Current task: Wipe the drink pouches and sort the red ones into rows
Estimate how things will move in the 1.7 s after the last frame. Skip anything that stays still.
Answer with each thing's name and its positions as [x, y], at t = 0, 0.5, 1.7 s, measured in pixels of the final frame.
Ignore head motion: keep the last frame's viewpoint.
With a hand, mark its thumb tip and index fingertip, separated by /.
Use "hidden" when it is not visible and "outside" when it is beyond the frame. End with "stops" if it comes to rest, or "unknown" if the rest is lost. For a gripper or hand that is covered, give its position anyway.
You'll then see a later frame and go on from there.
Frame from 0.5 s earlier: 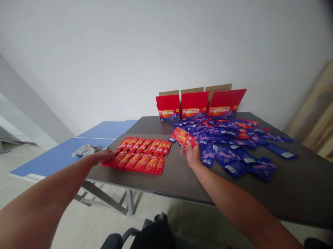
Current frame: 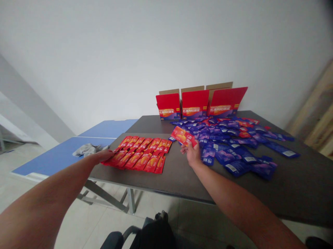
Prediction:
red drink pouch: [184, 136] [183, 136] [170, 144]
right hand: [189, 140]/[189, 142] [188, 141]/[188, 142] [175, 151]/[177, 148]

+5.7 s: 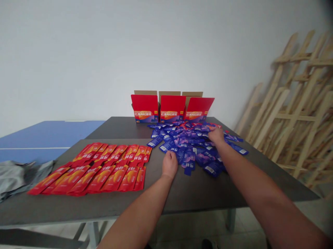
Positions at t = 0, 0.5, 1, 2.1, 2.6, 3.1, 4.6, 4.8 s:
red drink pouch: hidden hidden [215, 133] hidden hidden [176, 151] [182, 158] [184, 158]
red drink pouch: hidden hidden hidden hidden [218, 139] [196, 133] [189, 136] [191, 135]

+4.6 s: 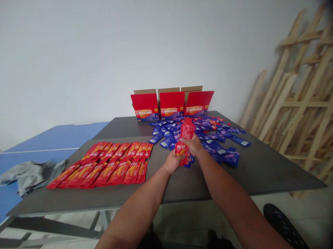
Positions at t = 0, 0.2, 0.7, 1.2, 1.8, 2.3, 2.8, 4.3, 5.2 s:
red drink pouch: [182, 152] [183, 152] [182, 148] [181, 147] [134, 137] [75, 169] [76, 170] hidden hidden
red drink pouch: [187, 130] [189, 129] [189, 131] [189, 133] [182, 138] [180, 137] [180, 137] [169, 144] [151, 141]
left hand: [187, 155]/[186, 151] [189, 156]/[188, 152] [190, 153]/[183, 145] [188, 158]/[180, 140] [136, 147]/[131, 131] [80, 170]/[74, 163] [81, 167]/[75, 166] [171, 144]/[173, 145] [153, 149]/[147, 140]
right hand: [180, 139]/[182, 135] [181, 139]/[183, 136] [182, 135]/[186, 135] [181, 136]/[184, 136] [178, 137]/[179, 137] [175, 139]/[177, 137] [175, 139]/[177, 137] [172, 142]/[171, 140] [175, 139]/[172, 143]

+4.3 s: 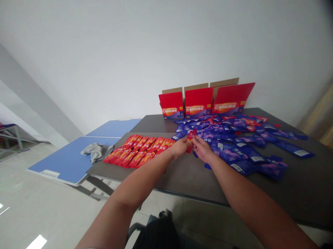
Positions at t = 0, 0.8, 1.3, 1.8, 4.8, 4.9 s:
red drink pouch: [191, 141] [173, 136] [153, 145] [133, 154] hidden hidden
left hand: [193, 142]/[195, 143] [174, 144]/[170, 135] unknown
right hand: [193, 139]/[193, 137] [196, 137]/[194, 141] [193, 141]/[194, 142] [193, 141]/[194, 143] [240, 126]/[248, 126] [239, 127]/[246, 127]

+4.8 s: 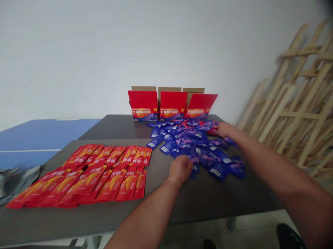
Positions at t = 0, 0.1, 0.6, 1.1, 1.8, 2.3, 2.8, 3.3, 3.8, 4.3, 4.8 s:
red drink pouch: [213, 131] [213, 131] [175, 151] [179, 153] [180, 153] [177, 150] [172, 144] [180, 147] [183, 149] [183, 148] [185, 147]
red drink pouch: hidden hidden hidden [216, 130] [217, 128] [205, 137] [188, 150] [194, 160] [194, 157] [193, 156] [197, 158]
left hand: [189, 161]/[186, 167] [189, 159]/[186, 166] [181, 154]/[180, 149] [186, 157]/[188, 156] [187, 158]/[190, 157] [183, 154]/[186, 153] [177, 147]/[176, 145] [186, 153]/[182, 152] [189, 156]/[183, 153] [188, 157]/[179, 144] [187, 159]/[182, 144]
right hand: [211, 132]/[216, 132] [211, 133]/[215, 133] [192, 162]/[182, 157] [216, 136]/[215, 133] [219, 135]/[215, 134] unknown

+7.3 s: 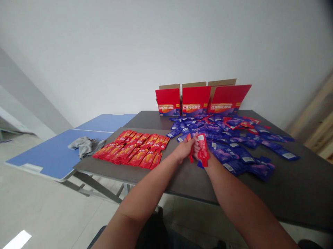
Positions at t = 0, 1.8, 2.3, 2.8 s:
red drink pouch: [202, 149] [195, 148] [193, 140] [183, 141]
left hand: [193, 139]/[195, 141] [180, 143]/[178, 148] [187, 143]/[189, 143] [173, 140]/[179, 137]
right hand: [196, 133]/[197, 142] [193, 133]/[193, 141] [201, 130]/[193, 136] [183, 140]/[181, 136]

